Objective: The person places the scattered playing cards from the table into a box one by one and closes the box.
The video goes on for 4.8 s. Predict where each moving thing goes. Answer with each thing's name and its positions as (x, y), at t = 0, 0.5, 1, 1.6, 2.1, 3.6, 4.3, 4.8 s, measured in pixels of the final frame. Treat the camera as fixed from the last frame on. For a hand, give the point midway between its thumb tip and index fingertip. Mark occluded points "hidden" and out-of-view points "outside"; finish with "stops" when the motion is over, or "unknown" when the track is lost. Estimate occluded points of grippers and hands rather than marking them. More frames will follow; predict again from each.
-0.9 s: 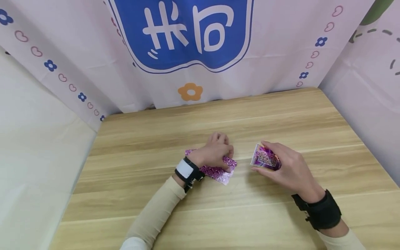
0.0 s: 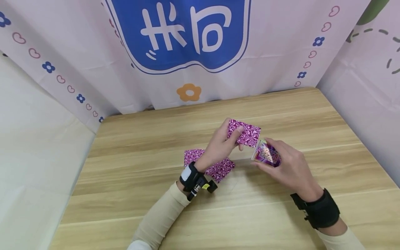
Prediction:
purple patterned playing card: (244, 133) (251, 140) (254, 145) hidden hidden hidden hidden hidden
purple patterned playing card: (221, 169) (221, 169) (221, 169) (221, 169) (221, 168) (248, 136) (256, 146) (261, 148)
left hand: (237, 130) (244, 137) (251, 144) (250, 154) (228, 156) (244, 134) (255, 145) (252, 143)

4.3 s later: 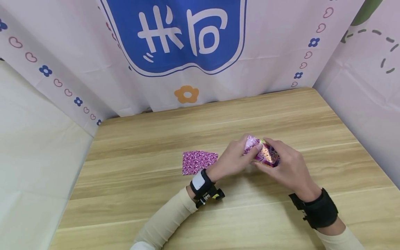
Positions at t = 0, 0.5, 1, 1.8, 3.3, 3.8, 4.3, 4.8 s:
purple patterned playing card: (208, 162) (208, 162) (208, 162) (219, 166) (248, 136) (250, 143) (254, 144) (254, 148)
left hand: (253, 145) (249, 143) (247, 150) (217, 163) (246, 136) (252, 142) (244, 140) (242, 151)

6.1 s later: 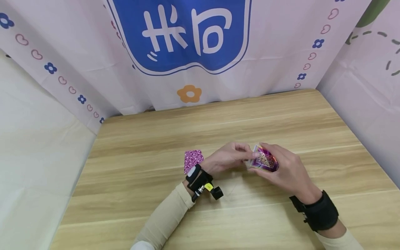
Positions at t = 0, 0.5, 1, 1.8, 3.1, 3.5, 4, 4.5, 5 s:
purple patterned playing card: (195, 160) (198, 163) (225, 163) (242, 143) (248, 153) (252, 152) hidden hidden hidden
purple patterned playing card: (189, 161) (190, 165) (216, 165) (217, 166) (217, 166) (217, 166) (217, 166) (217, 162) (212, 172)
left hand: (246, 157) (195, 156) (223, 160) (239, 140) (251, 152) (241, 150) (245, 158) (219, 154) (209, 171)

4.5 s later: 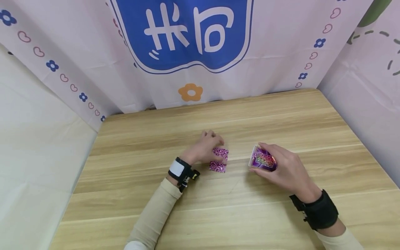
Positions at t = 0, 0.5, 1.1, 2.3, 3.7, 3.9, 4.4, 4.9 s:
shiny purple card box: (264, 159) (262, 160) (265, 157) (264, 161) (248, 135) (245, 135) (239, 142) (239, 137)
purple patterned playing card: (219, 160) (214, 170) (242, 144) (252, 153) hidden hidden hidden hidden
left hand: (220, 153) (210, 169) (241, 145) (252, 154) (233, 132) (230, 126) (229, 127) (239, 135)
right hand: (250, 157) (249, 158) (252, 154) (249, 157) (246, 122) (243, 124) (246, 121) (244, 125)

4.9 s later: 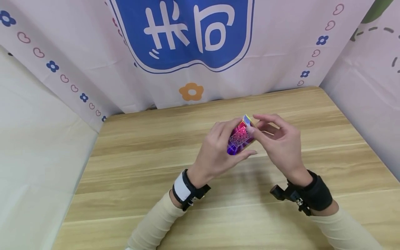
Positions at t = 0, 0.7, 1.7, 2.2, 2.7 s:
left hand: (241, 134) (243, 141) (243, 143) (239, 138) (233, 134)
right hand: (246, 124) (249, 125) (247, 127) (241, 132) (228, 142)

